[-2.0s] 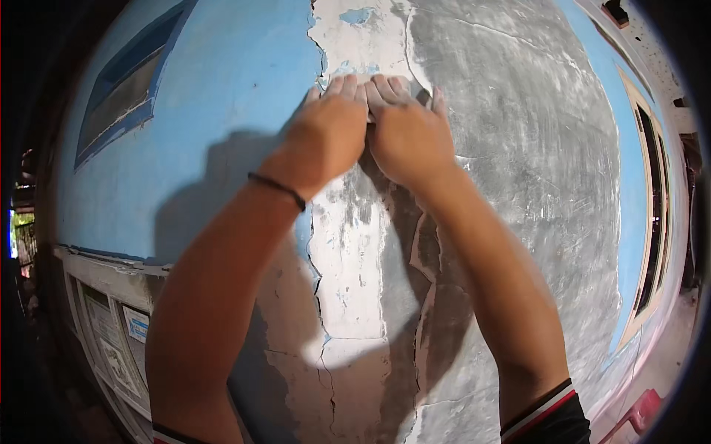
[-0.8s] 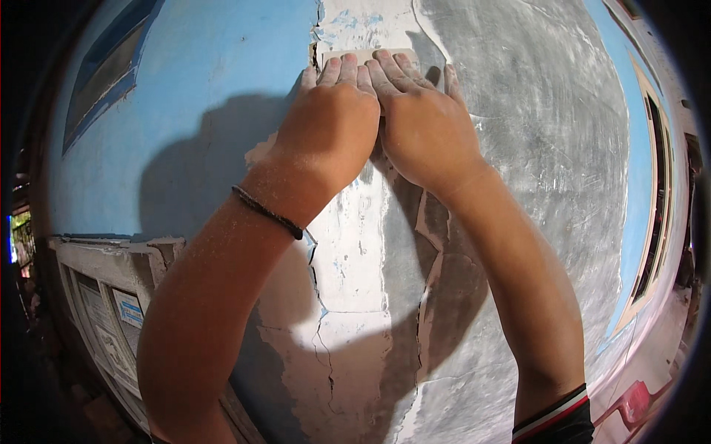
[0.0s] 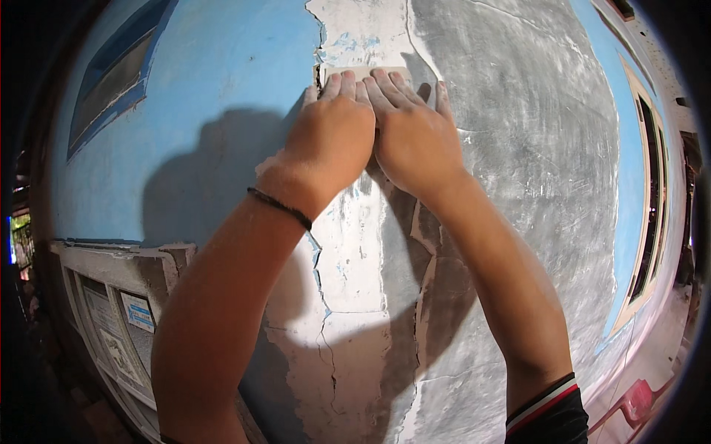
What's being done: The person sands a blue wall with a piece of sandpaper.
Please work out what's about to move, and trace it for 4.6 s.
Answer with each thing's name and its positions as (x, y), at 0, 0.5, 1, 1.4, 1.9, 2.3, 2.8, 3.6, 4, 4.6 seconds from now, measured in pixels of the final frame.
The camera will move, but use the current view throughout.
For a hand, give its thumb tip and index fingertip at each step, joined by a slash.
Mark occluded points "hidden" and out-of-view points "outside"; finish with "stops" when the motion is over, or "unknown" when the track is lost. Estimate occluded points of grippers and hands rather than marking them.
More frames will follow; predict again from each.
sheet of sandpaper: (366, 95) (370, 106) (371, 106) (370, 103) (367, 109) (366, 109) (368, 103) (366, 102) (368, 74) (368, 101)
left hand: (342, 122)/(354, 85) (345, 134)/(356, 94) (345, 135)/(356, 96) (341, 131)/(354, 91) (340, 133)/(356, 89) (337, 136)/(354, 94) (341, 131)/(356, 88) (343, 132)/(356, 88) (341, 100)/(356, 61) (337, 123)/(355, 84)
right hand: (382, 117)/(373, 81) (381, 132)/(376, 90) (375, 131)/(374, 93) (380, 123)/(375, 84) (379, 133)/(374, 90) (374, 130)/(371, 88) (379, 125)/(373, 85) (375, 129)/(372, 85) (378, 97)/(375, 67) (376, 126)/(374, 83)

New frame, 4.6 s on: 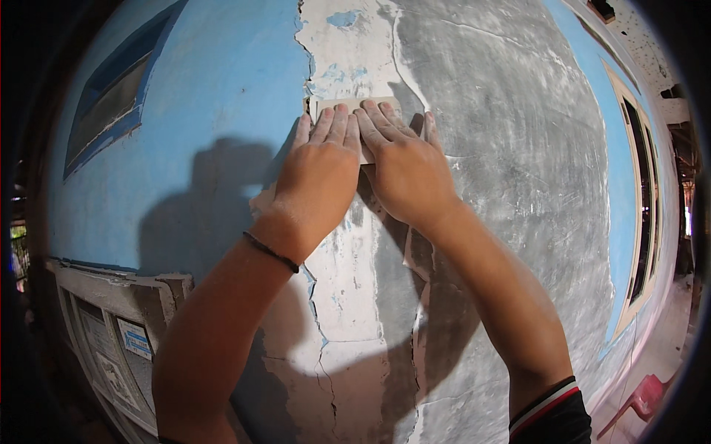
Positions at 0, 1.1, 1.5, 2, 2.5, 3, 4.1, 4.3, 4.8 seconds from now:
sheet of sandpaper: (359, 130) (359, 95) (360, 110) (355, 98) (360, 91) (363, 92) (355, 133) (360, 89) (365, 152)
left hand: (329, 153)/(346, 113) (322, 131)/(357, 87) (322, 147)/(350, 97) (320, 137)/(347, 93) (331, 128)/(349, 86) (330, 127)/(351, 86) (329, 160)/(349, 117) (329, 125)/(347, 86) (341, 193)/(354, 148)
right hand: (367, 155)/(365, 112) (375, 121)/(367, 82) (369, 138)/(366, 93) (372, 121)/(365, 84) (366, 120)/(366, 80) (372, 119)/(368, 80) (362, 154)/(363, 108) (375, 118)/(369, 82) (366, 200)/(370, 143)

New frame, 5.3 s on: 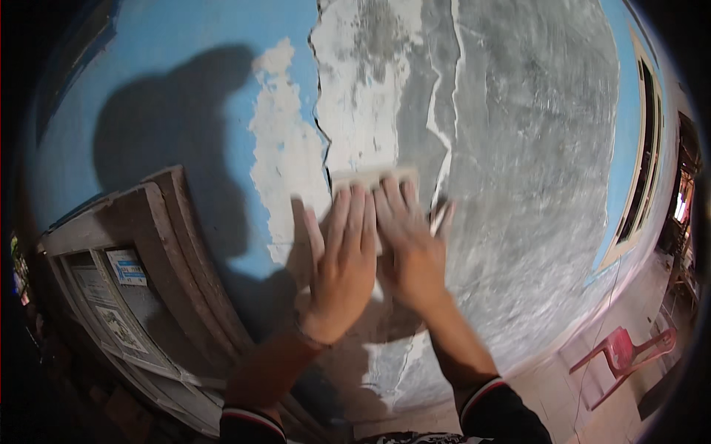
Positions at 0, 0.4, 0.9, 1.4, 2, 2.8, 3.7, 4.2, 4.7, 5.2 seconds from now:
sheet of sandpaper: (375, 211) (372, 247) (367, 221) (373, 218) (373, 204) (376, 155) (366, 112) (367, 132) (373, 142) (378, 134)
left hand: (370, 244)/(369, 205) (366, 270)/(365, 234) (363, 251)/(356, 211) (381, 239)/(374, 193) (386, 220)/(394, 177) (394, 171)/(390, 124) (391, 140)/(386, 88) (386, 153)/(382, 104) (389, 160)/(391, 112) (395, 157)/(392, 108)
right hand: (376, 245)/(380, 196) (381, 271)/(375, 232) (382, 258)/(369, 216) (459, 139)/(455, 87) (462, 54)/(474, 25) (479, 70)/(483, 38) (488, 74)/(488, 44) unknown

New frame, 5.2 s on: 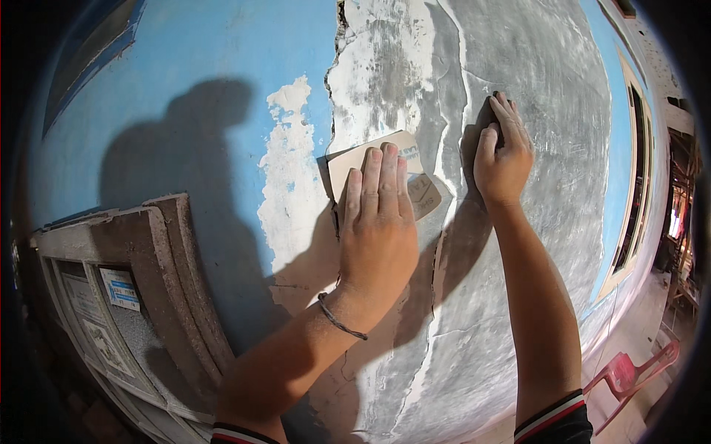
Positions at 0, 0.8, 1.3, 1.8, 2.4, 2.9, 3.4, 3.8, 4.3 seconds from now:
sheet of sandpaper: (382, 181) (380, 129) (376, 135) (373, 117) (375, 160) (378, 152) (374, 175) (379, 138) (374, 156)
left hand: (398, 204)/(397, 155) (399, 160)/(394, 116) (394, 159)/(392, 113) (390, 142)/(386, 101) (390, 178)/(386, 136) (395, 165)/(389, 123) (387, 196)/(385, 153) (392, 159)/(385, 118) (388, 170)/(382, 129)
right hand: (492, 128)/(493, 100) (489, 135)/(490, 105) (489, 149)/(494, 114) (490, 162)/(494, 127) (494, 165)/(497, 132) (498, 172)/(501, 138) (501, 176)/(505, 141) unknown

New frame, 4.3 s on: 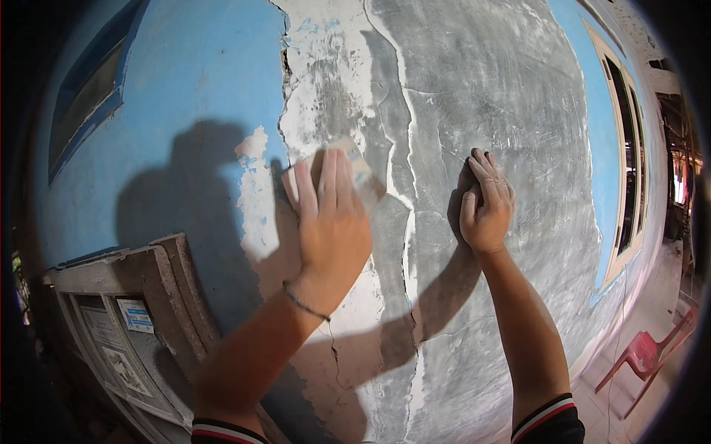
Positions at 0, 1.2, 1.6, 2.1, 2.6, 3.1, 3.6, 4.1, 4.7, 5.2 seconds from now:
sheet of sandpaper: (333, 183) (319, 179) (331, 207) (336, 203) (333, 188) (327, 187) (330, 191) (329, 172) (322, 179) (326, 172)
left hand: (347, 194)/(338, 158) (341, 194)/(327, 163) (346, 225)/(340, 185) (350, 214)/(342, 176) (344, 209)/(341, 165) (348, 218)/(339, 173) (350, 222)/(344, 172) (346, 193)/(339, 150) (337, 196)/(331, 157) (352, 193)/(337, 164)
right hand: (471, 193)/(471, 157) (433, 91)/(430, 71) (449, 94)/(452, 77) (455, 98)/(460, 78) (438, 81)/(449, 51) (439, 83)/(447, 54) (444, 85)/(457, 60) (450, 88)/(462, 66) stops

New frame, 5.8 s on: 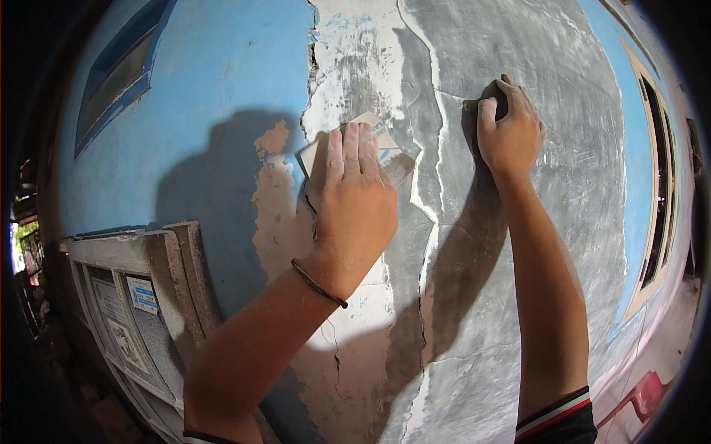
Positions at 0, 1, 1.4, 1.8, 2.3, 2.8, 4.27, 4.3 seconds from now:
sheet of sandpaper: (355, 162) (357, 192) (360, 193) (350, 168) (357, 181) (349, 231) (384, 415) (387, 415)
left hand: (377, 185)/(368, 141) (373, 207)/(369, 166) (374, 207)/(367, 168) (368, 192)/(360, 151) (373, 199)/(362, 158) (365, 251)/(362, 210) (366, 426)/(363, 408) (370, 427)/(367, 409)
right hand: (492, 100)/(502, 83) (498, 102)/(503, 88) (498, 106)/(502, 90) (497, 107)/(499, 92) (500, 110)/(503, 96) (504, 132)/(509, 112) (394, 418)/(378, 404) (398, 419)/(381, 405)

